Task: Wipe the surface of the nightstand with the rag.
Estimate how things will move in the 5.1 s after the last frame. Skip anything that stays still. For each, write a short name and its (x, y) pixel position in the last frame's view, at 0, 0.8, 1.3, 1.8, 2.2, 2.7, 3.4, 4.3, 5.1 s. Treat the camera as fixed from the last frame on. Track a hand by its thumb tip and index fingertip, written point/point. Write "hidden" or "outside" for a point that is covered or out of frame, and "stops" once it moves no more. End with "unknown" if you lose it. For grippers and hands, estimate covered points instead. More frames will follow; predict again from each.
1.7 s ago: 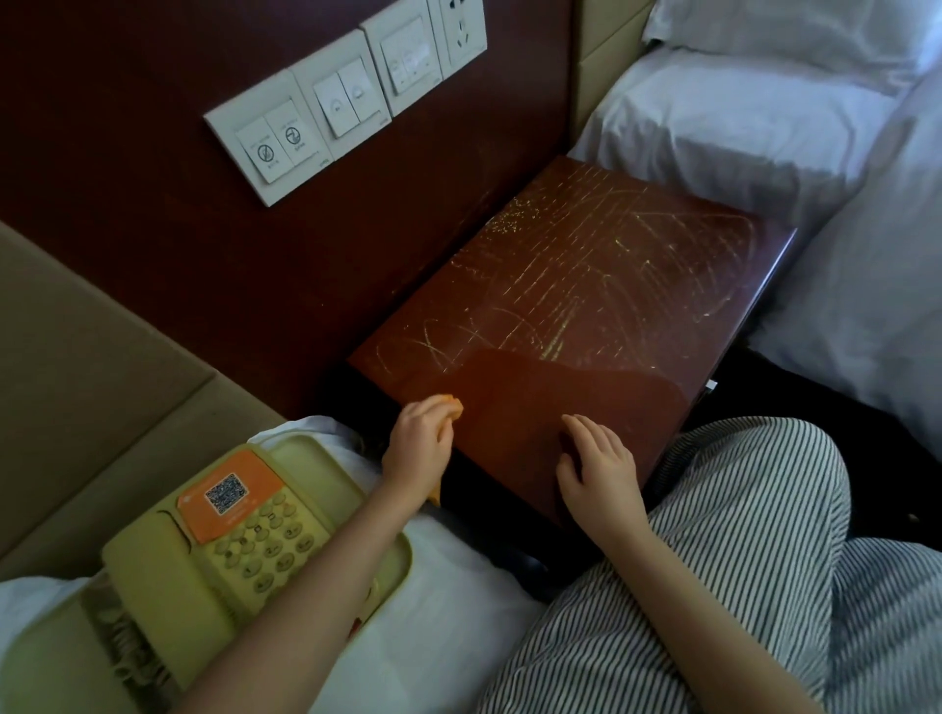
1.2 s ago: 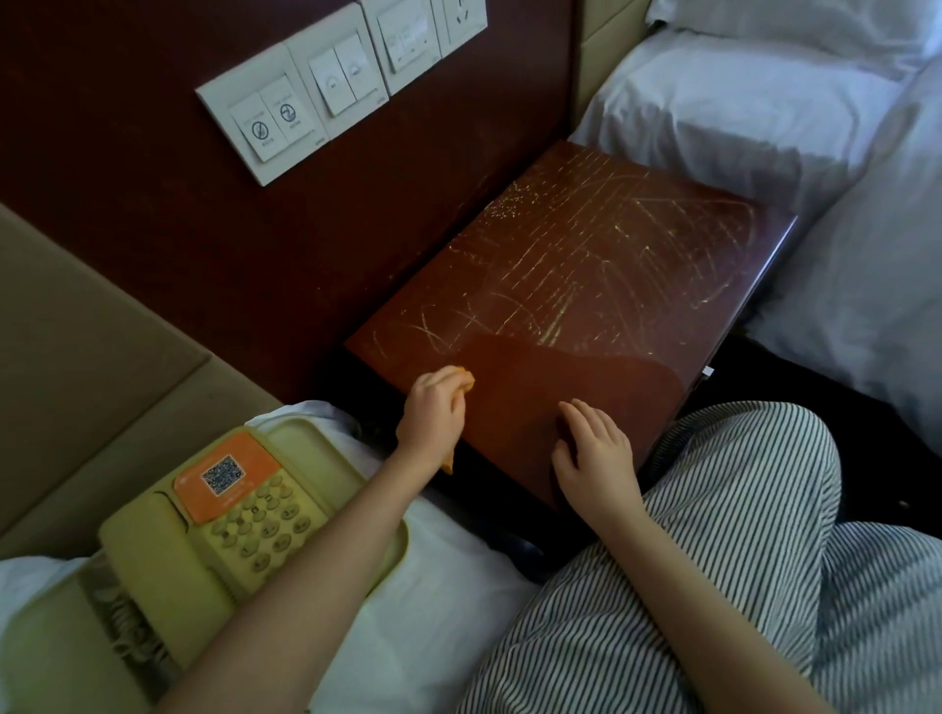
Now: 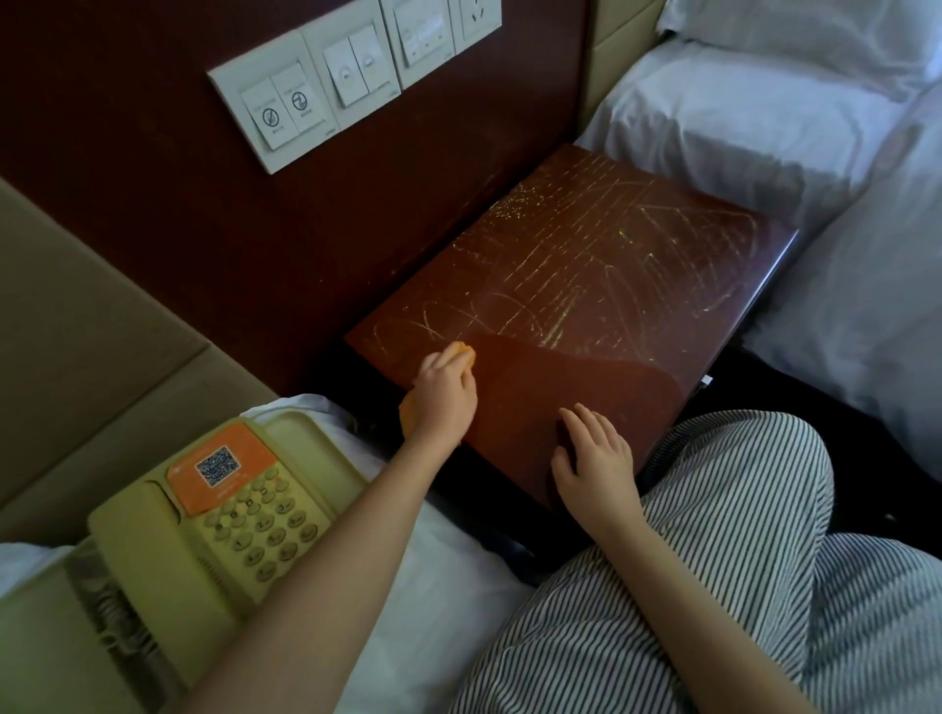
orange rag: (456, 359) (468, 377) (448, 408) (427, 396) (492, 391) (380, 368) (367, 393) (410, 344) (404, 346)
left hand: (463, 366)/(471, 345) (462, 387)/(480, 368) (509, 370)/(524, 350) (467, 355)/(477, 334) (490, 402)/(508, 382) (374, 362)/(381, 348) (354, 341)/(360, 325) (405, 352)/(422, 339) (391, 350)/(412, 350)

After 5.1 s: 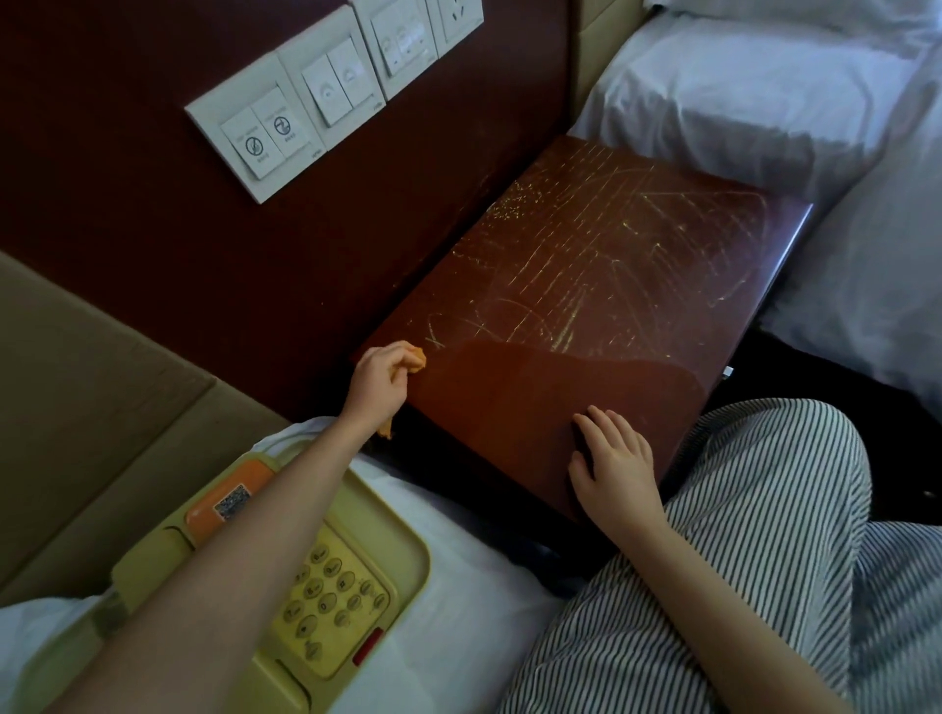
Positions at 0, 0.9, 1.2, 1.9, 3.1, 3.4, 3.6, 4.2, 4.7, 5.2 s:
orange rag: (412, 362) (383, 370) (385, 374) (404, 394) (599, 397) (657, 391) (655, 392) (602, 413) (613, 456) (489, 379)
left hand: (399, 367)/(420, 365) (379, 322)/(397, 314) (444, 340)/(463, 335) (440, 350)/(454, 339) (553, 371)/(538, 341) (651, 407)/(657, 339) (639, 366)/(644, 352) (573, 375)/(573, 399) (646, 412)/(628, 381) (485, 353)/(473, 337)
right hand: (574, 447)/(579, 407) (577, 443)/(580, 411) (578, 443)/(581, 411) (577, 442)/(580, 400) (682, 339)/(663, 340) (666, 307)/(642, 314) (722, 286)/(702, 291) (631, 399)/(621, 402) (624, 397)/(606, 401) (612, 414)/(605, 362)

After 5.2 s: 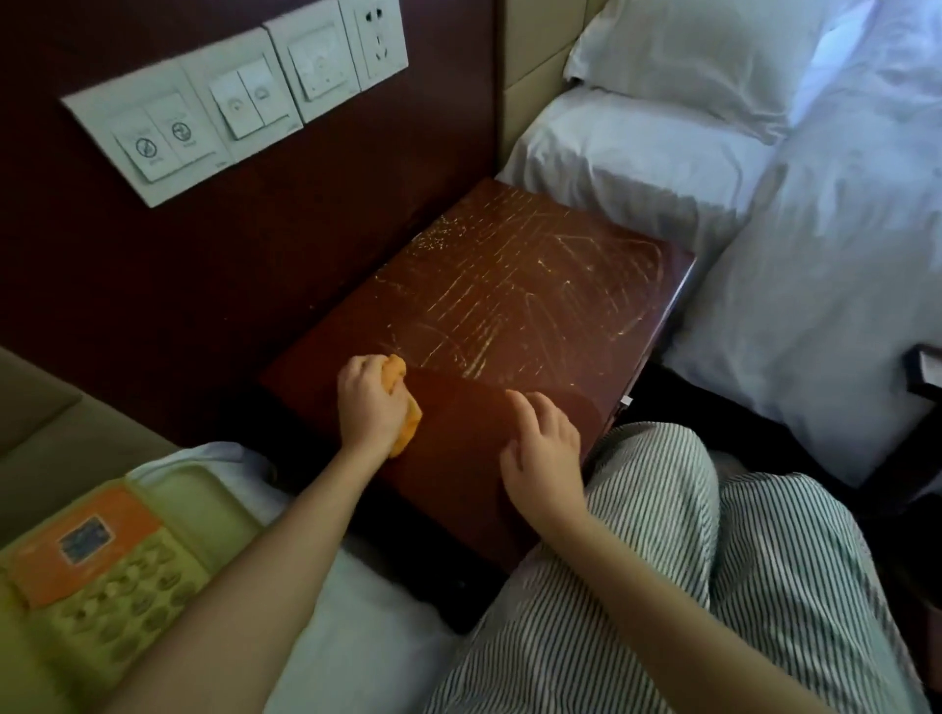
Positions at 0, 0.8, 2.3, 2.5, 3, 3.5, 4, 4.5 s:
orange rag: (400, 403) (416, 396) (411, 433) (441, 406) (439, 436) (494, 472) (551, 436) (535, 419)
left hand: (397, 376)/(386, 360) (416, 408)/(423, 371) (412, 405)/(416, 382) (434, 377)/(429, 356) (440, 408)/(444, 386) (500, 460)/(514, 436) (554, 422)/(562, 395) (534, 393)/(531, 368)
right hand: (514, 439)/(509, 388) (495, 441)/(485, 416) (583, 485)/(556, 424) (557, 473)/(555, 417) (556, 469)/(554, 416) (559, 467)/(557, 414) (585, 472)/(591, 415) (594, 486)/(604, 428)

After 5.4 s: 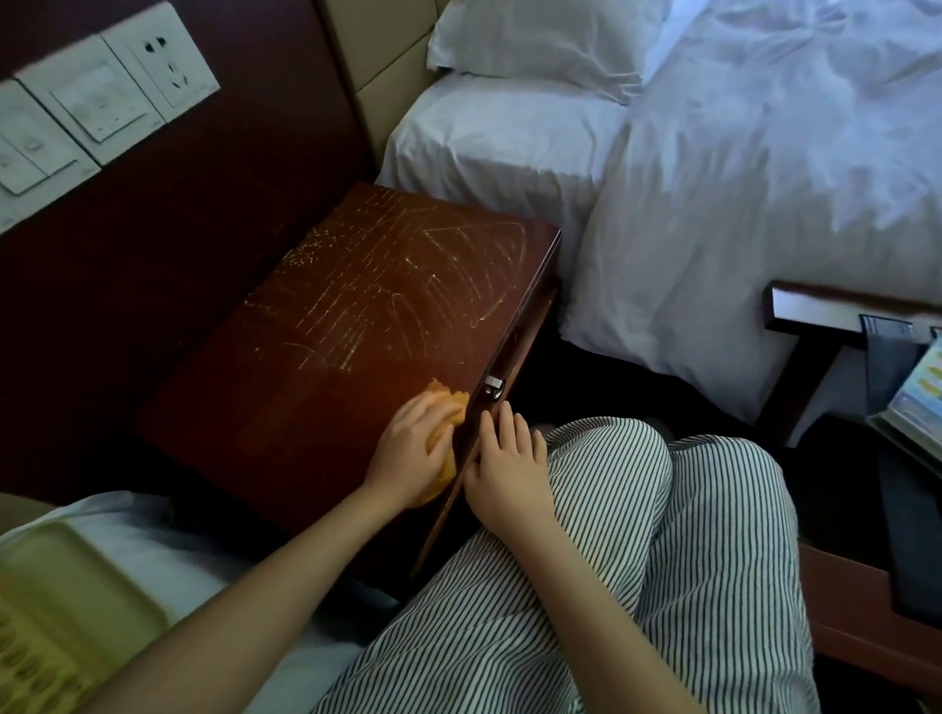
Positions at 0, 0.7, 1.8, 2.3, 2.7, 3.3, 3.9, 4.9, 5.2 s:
orange rag: (445, 439) (436, 451) (343, 420) (320, 444) (392, 413) (335, 400) (293, 430) (328, 389) (378, 431)
left hand: (448, 425)/(461, 402) (437, 437)/(450, 413) (334, 400)/(340, 381) (323, 425)/(332, 404) (390, 396)/(401, 374) (318, 385)/(321, 359) (285, 413)/(291, 389) (313, 369)/(318, 348) (381, 416)/(398, 393)
right hand: (472, 448)/(487, 399) (490, 435)/(507, 390) (443, 460)/(445, 401) (428, 461)/(425, 402) (408, 450)/(408, 397) (412, 449)/(415, 398) (416, 443)/(426, 394) (415, 445)/(423, 396) (424, 449)/(434, 397)

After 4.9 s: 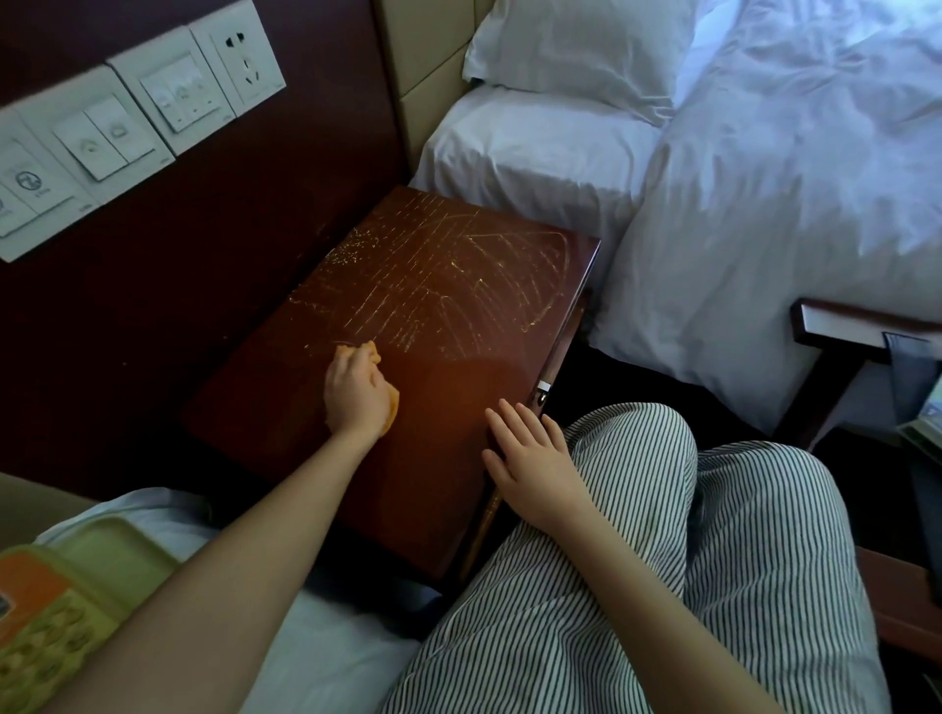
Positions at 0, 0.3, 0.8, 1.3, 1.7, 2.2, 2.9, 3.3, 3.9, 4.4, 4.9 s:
orange rag: (381, 389) (437, 431) (392, 386) (396, 436) (422, 383) (388, 409) (436, 407) (493, 406) (489, 387) (463, 413) (498, 433)
left hand: (369, 368)/(371, 347) (440, 416)/(456, 394) (382, 363)/(383, 344) (401, 426)/(418, 405) (414, 357)/(418, 338) (390, 387)/(397, 366) (434, 388)/(445, 369) (493, 387)/(505, 369) (484, 364)/(493, 344) (462, 395)/(475, 374) (495, 421)/(519, 402)
right hand: (484, 444)/(488, 397) (492, 449)/(498, 398) (501, 458)/(506, 404) (507, 456)/(513, 404) (501, 455)/(508, 401) (502, 451)/(510, 399) (517, 444)/(524, 396) (522, 453)/(532, 413) (527, 439)/(540, 396) (530, 432)/(543, 395) (539, 430)/(553, 388)

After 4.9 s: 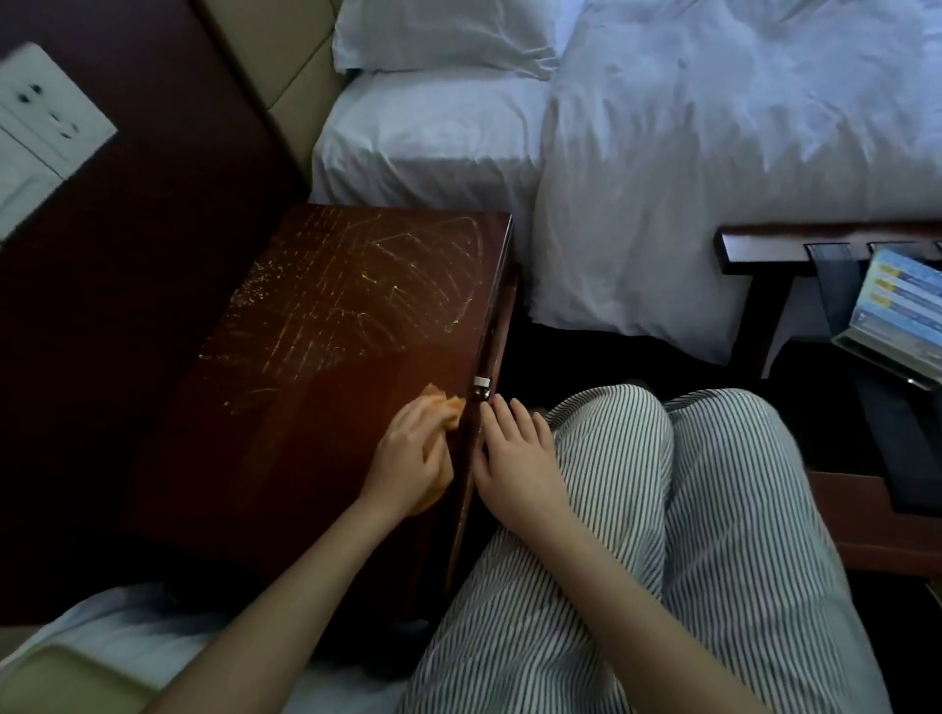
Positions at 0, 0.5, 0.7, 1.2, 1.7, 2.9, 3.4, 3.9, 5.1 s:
orange rag: (440, 445) (457, 387) (458, 397) (378, 409) (359, 475) (257, 441) (212, 454) (229, 490) (223, 432)
left hand: (435, 434)/(456, 408) (455, 364)/(464, 342) (456, 423)/(475, 401) (370, 394)/(369, 373) (364, 467)/(373, 449) (249, 420)/(249, 401) (196, 434)/(195, 420) (234, 469)/(245, 451) (213, 413)/(216, 397)
right hand: (475, 435)/(483, 387) (468, 439)/(481, 384) (468, 437)/(478, 386) (440, 448)/(447, 392) (412, 457)/(426, 402) (383, 469)/(377, 413) (380, 475)/(372, 419) (370, 472)/(368, 412) (367, 470)/(365, 412)

